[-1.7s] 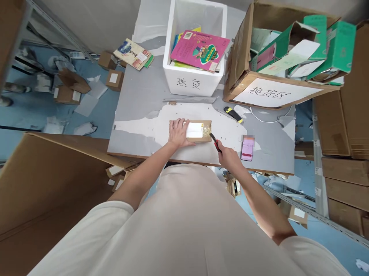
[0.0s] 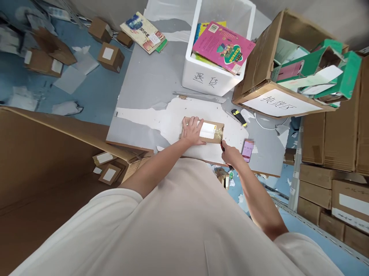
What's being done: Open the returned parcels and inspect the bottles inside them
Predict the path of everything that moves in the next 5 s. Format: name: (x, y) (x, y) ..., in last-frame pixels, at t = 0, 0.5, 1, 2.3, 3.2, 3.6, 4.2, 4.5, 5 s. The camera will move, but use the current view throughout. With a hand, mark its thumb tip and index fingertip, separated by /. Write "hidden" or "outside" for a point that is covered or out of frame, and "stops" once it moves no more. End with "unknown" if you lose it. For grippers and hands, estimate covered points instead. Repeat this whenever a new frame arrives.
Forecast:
small cardboard parcel with white label: (204, 131) (203, 132) (200, 130) (196, 134) (196, 135) (196, 135) (195, 142) (196, 138) (196, 137)
red and black utility knife: (223, 146) (229, 149) (219, 133) (225, 146) (216, 150) (232, 158) (223, 141) (220, 143) (218, 151)
left hand: (206, 143)/(203, 119) (198, 128)/(194, 112) (186, 144)/(183, 144) (191, 148)/(193, 122) (193, 147)/(195, 125) (195, 148)/(194, 123) (178, 138)/(177, 140) (180, 138)/(178, 133) (178, 147)/(178, 142)
right hand: (225, 153)/(223, 140) (227, 150)/(228, 147) (216, 133)/(215, 132) (222, 147)/(227, 137) (218, 156)/(216, 143) (226, 161)/(229, 153) (215, 143)/(219, 144) (214, 145)/(217, 144) (211, 154)/(215, 151)

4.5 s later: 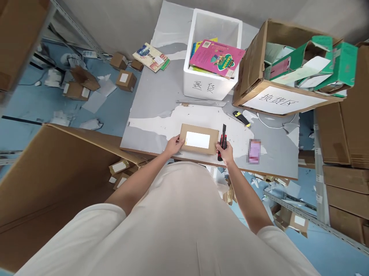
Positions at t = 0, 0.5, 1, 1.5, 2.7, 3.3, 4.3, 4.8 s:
red and black utility knife: (223, 143) (221, 151) (225, 136) (197, 138) (196, 138) (231, 148) (229, 152) (228, 152)
left hand: (184, 141)/(182, 137) (182, 149)/(182, 145) (186, 141)/(181, 134) (190, 148)/(193, 144) (190, 148)/(193, 143) (191, 148)/(194, 144) (202, 149)/(200, 127) (202, 150)/(199, 127)
right hand: (216, 145)/(220, 144) (214, 154)/(218, 151) (218, 140)/(222, 140) (204, 143)/(194, 136) (200, 142)/(189, 136) (241, 152)/(224, 144) (228, 154)/(229, 145) (227, 154)/(229, 145)

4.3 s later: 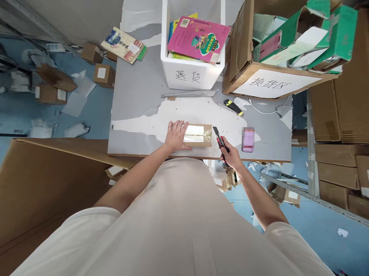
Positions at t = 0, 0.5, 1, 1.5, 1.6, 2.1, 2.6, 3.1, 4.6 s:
red and black utility knife: (222, 146) (220, 146) (220, 146) (213, 138) (213, 139) (218, 153) (202, 131) (203, 157) (214, 139)
left hand: (193, 146)/(189, 123) (193, 147)/(188, 122) (192, 147)/(188, 122) (193, 145)/(186, 122) (194, 145)/(187, 122) (195, 145)/(186, 122) (179, 142)/(176, 130) (186, 119)/(183, 104) (191, 146)/(187, 124)
right hand: (221, 148)/(222, 138) (220, 148)/(221, 138) (220, 149)/(220, 138) (218, 149)/(216, 136) (219, 150)/(216, 137) (221, 158)/(220, 145) (200, 131)/(201, 126) (203, 153)/(202, 153) (216, 147)/(216, 135)

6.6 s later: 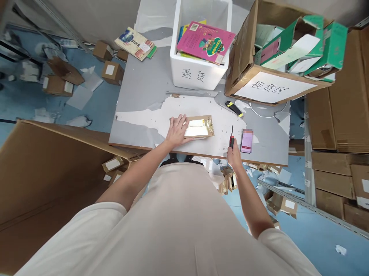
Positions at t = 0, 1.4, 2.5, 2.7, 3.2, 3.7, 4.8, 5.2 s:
small cardboard parcel with white label: (194, 127) (193, 125) (194, 125) (194, 125) (195, 124) (193, 128) (189, 127) (190, 97)
red and black utility knife: (232, 140) (216, 137) stops
green bottle carton: hidden (193, 127) (193, 127) (193, 127) (193, 127) (193, 127) (189, 119) (210, 102)
left hand: (193, 139)/(189, 121) (185, 144)/(184, 119) (188, 132)/(184, 109) (185, 128)/(187, 111) (179, 124)/(184, 109) (177, 139)/(180, 108) (178, 138)/(180, 112) (179, 114)/(178, 89)
right hand: (230, 147)/(235, 139) (207, 124)/(199, 116) (205, 135)/(200, 134) (203, 136)/(204, 134) (220, 144)/(210, 139) (221, 146)/(211, 140) (198, 127)/(200, 120) (224, 121)/(234, 109)

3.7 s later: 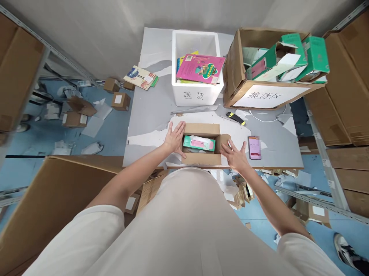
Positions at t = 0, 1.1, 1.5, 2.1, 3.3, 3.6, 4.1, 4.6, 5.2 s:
small cardboard parcel with white label: (201, 143) (191, 142) (191, 115) stops
green bottle carton: (199, 143) (197, 136) (215, 122) (196, 151) (194, 150) (195, 148) (193, 149) (196, 149) (193, 151)
left hand: (186, 155)/(186, 127) (187, 154)/(187, 130) (186, 132)/(182, 110) (199, 161)/(187, 142) (194, 160)/(195, 143) (194, 162)/(185, 134) (198, 161)/(196, 142) (197, 154)/(196, 142) (184, 153)/(190, 144)
right hand: (231, 157)/(220, 151) (206, 142)/(207, 135) (230, 136)/(238, 126) (198, 158)/(202, 151) (199, 152)/(192, 143) (203, 136)/(202, 130) (198, 157)/(193, 152) (206, 158)/(203, 155) (204, 155)/(200, 151)

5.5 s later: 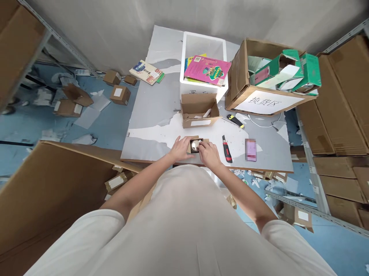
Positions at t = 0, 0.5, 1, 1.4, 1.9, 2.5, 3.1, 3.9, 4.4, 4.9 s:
green bottle carton: (194, 146) (192, 147) (200, 143) (206, 148) (206, 148) (206, 148) (206, 148) (206, 148) (196, 142) (194, 145)
light blue bottle: (195, 145) (193, 146) (215, 114) (219, 106) (219, 109) (219, 109) (219, 110) (224, 113) (215, 140) (207, 145)
left hand: (194, 157)/(195, 139) (194, 154)/(194, 142) (200, 158)/(192, 134) (210, 136)/(202, 120) (200, 128)/(210, 131) (204, 128)/(204, 122) (205, 127)/(205, 125) (195, 123)/(210, 127) (203, 157)/(198, 139) (198, 157)/(197, 140)
right hand: (199, 151)/(198, 149) (194, 151)/(195, 142) (238, 88)/(235, 82) (239, 74)/(235, 77) (241, 88)/(238, 86) (240, 89)/(236, 86) (242, 89)/(236, 83) (245, 94)/(244, 87) (229, 141)/(233, 124) (217, 155)/(209, 141)

